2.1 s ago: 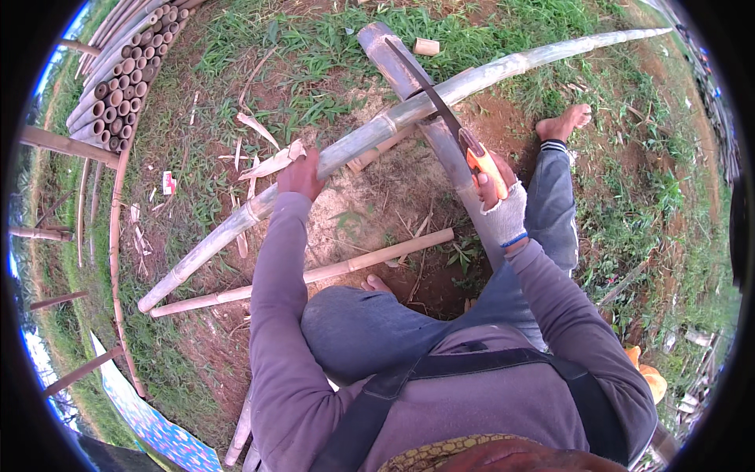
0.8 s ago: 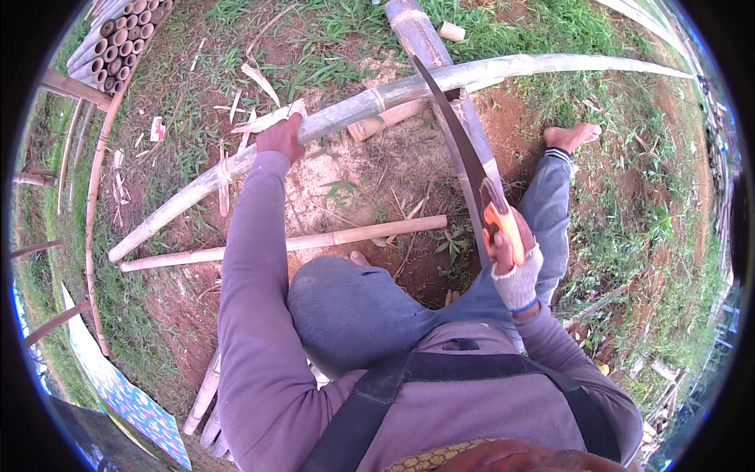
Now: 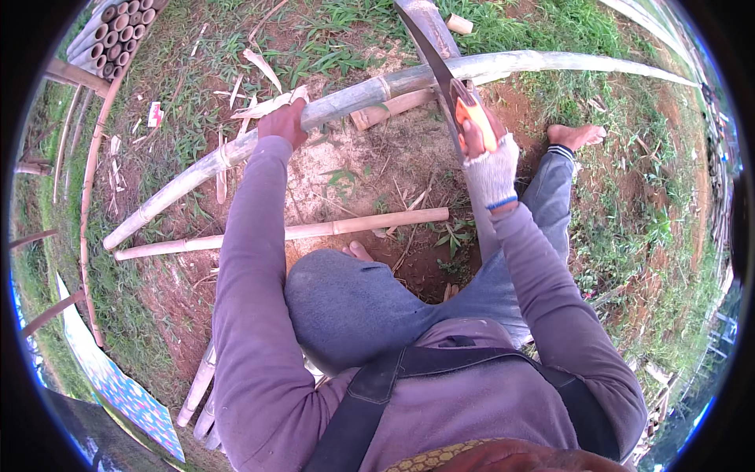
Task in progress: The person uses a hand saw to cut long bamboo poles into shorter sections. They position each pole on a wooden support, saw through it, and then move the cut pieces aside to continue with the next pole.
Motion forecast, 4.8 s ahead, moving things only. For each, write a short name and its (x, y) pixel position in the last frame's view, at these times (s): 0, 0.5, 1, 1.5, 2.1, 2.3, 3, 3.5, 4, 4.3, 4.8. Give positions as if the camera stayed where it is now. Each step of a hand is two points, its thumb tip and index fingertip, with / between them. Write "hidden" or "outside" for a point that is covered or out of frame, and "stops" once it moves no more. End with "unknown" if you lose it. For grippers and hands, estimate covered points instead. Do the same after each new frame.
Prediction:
hand saw with orange handle: (448, 87) (450, 102) (461, 127) (473, 155) (460, 124) (438, 70) (474, 161) (461, 133) (447, 104) (450, 109) (467, 150)
right hand: (469, 124)/(470, 114) (473, 145)/(474, 135) (488, 173)/(487, 159) (497, 200)/(497, 180) (487, 165)/(486, 147) (460, 103)/(461, 93) (496, 211)/(495, 194) (485, 178)/(487, 159) (467, 138)/(471, 124) (476, 151)/(478, 134) (492, 196)/(496, 176)

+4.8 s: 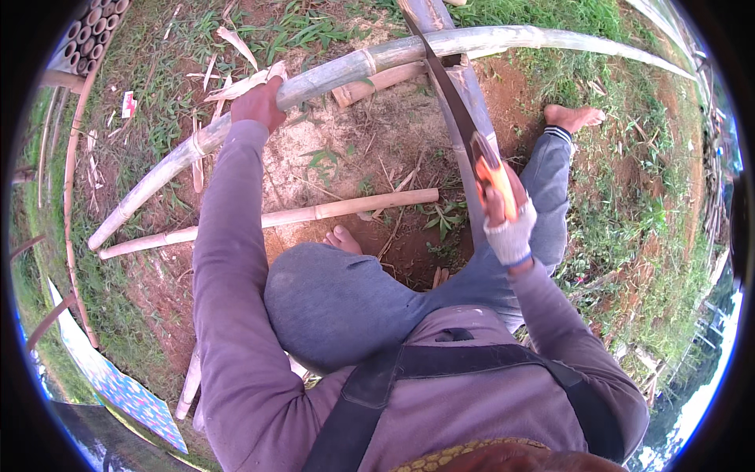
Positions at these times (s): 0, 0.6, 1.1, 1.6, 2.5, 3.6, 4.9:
hand saw with orange handle: (466, 130) (445, 80) (463, 126) (475, 155) (461, 132) (444, 72) (407, 123)
long green bamboo pole: (422, 47) (432, 43) (435, 43) (444, 31) (469, 22) (501, 36) (472, 462)
left hand: (276, 111)/(276, 90) (277, 112)/(276, 91) (276, 113)/(274, 91) (276, 114)/(273, 91) (271, 119)/(269, 93) (285, 115)/(282, 89) (254, 322)/(239, 295)
right hand: (492, 183)/(496, 160) (470, 125)/(472, 110) (489, 176)/(494, 151) (497, 214)/(498, 189) (472, 184)/(481, 159) (453, 99)/(463, 91) (326, 189)/(326, 180)

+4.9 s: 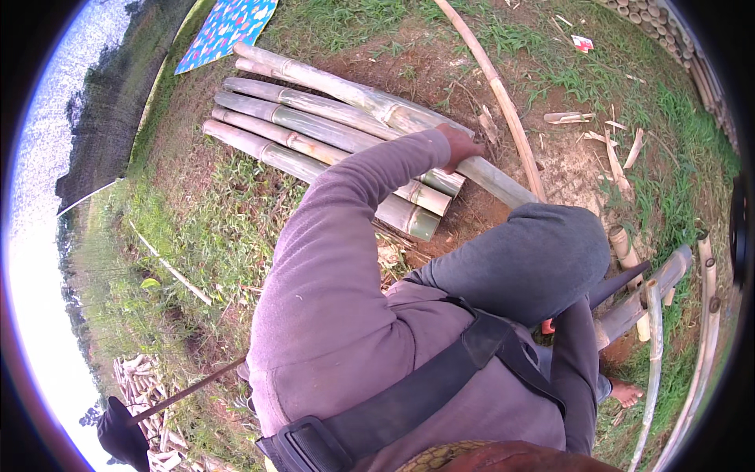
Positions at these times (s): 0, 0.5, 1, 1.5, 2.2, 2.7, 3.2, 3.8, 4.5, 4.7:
hand saw with orange handle: (611, 287) (599, 300) (590, 294) (589, 293) (588, 292) (597, 298) (597, 298) (582, 303) stops
long green bamboo pole: (655, 360) (655, 360) (655, 360) (668, 434) (661, 446) (690, 404) (687, 293) (649, 221) (635, 196) (635, 196)
cut green bamboo section: (395, 114) (360, 120) (384, 114) stops
thin tan bamboo measuring stick: (501, 94) (501, 94) (501, 94) (501, 94) (501, 94) (501, 94) (501, 94) (501, 94) (528, 113) (513, 107)
left hand: (448, 169)/(472, 156) (368, 135)/(375, 114) (500, 143)/(513, 132) (636, 279)/(655, 282) (631, 288)/(651, 289) (512, 47)/(536, 40) (600, 131)/(598, 133) (565, 117)/(553, 120) (504, 182)/(510, 178) (487, 154)/(494, 149)
right hand: (561, 234)/(561, 231) (561, 317)/(561, 313) (533, 298)/(534, 299) (539, 302)/(538, 304) (552, 308)/(552, 304) (651, 389)/(652, 361) (609, 219)/(600, 213) (533, 308)/(544, 306) (530, 301)/(545, 287) (534, 295)/(547, 284)

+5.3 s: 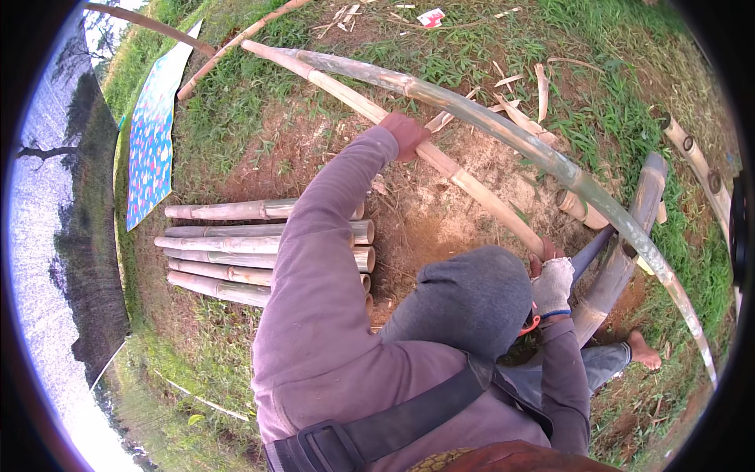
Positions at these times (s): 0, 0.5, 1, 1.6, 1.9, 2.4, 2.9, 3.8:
hand saw with orange handle: (578, 265) (578, 265) (578, 265) (578, 265) (578, 265) (578, 265) (556, 284) (580, 379)
long green bamboo pole: (554, 163) (554, 163) (554, 163) (567, 166) (593, 189) (616, 208) (628, 229) (626, 230)
thin tan bamboo measuring stick: (407, 136) (420, 124) (426, 115) (427, 108) (436, 101) (474, 116) (485, 130) (494, 127)
left hand: (411, 152)/(414, 143) (414, 130)/(422, 119) (418, 121)/(426, 113) (414, 109)/(422, 99) (429, 108)/(437, 85) (508, 157)/(522, 132) (533, 178)/(544, 155) (548, 184)/(556, 156)
right hand: (534, 260)/(545, 238) (544, 228)/(553, 209) (549, 213)/(558, 198) (556, 193)/(565, 176) (559, 175)/(569, 185) (560, 183)/(577, 167) (497, 324)/(511, 317) (544, 401)/(557, 394)

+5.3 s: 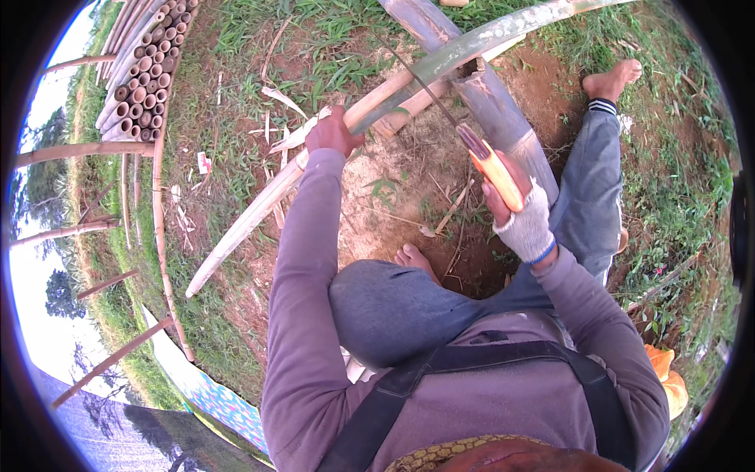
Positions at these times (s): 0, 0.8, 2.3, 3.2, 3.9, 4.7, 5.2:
hand saw with orange handle: (466, 135) (446, 104) (436, 96) (465, 126) (432, 80) (492, 164) (487, 162)
long green bamboo pole: (431, 68) (399, 88) (418, 76) (408, 83) stops
thin tan bamboo measuring stick: (301, 163) (330, 248) stops
left hand: (361, 139)/(341, 118) (371, 176)/(360, 139) (316, 167)/(305, 149) (314, 165)/(306, 148) unknown
right hand: (484, 184)/(493, 153) (463, 149)/(471, 121) (455, 131)/(457, 107) (489, 166)/(492, 144) (459, 118)/(464, 99) (516, 217)/(520, 183) (510, 206)/(517, 173)

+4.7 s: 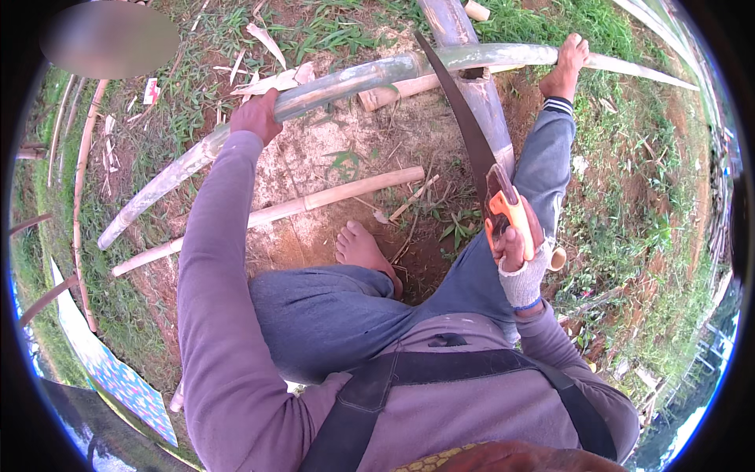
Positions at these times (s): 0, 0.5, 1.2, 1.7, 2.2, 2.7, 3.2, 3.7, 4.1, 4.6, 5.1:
hand saw with orange handle: (484, 163) (479, 159) (473, 139) (484, 165) (487, 171) (480, 167) (476, 159) (469, 141) (444, 59) (444, 59) (455, 101)
right hand: (506, 214)/(507, 186) (503, 202)/(505, 177) (497, 180)/(502, 155) (503, 202)/(505, 175) (508, 220)/(509, 191) (500, 212)/(505, 187) (501, 208)/(507, 179) (498, 188)/(501, 166) (461, 94)/(465, 84) (464, 97)/(470, 81) (475, 141)/(482, 122)

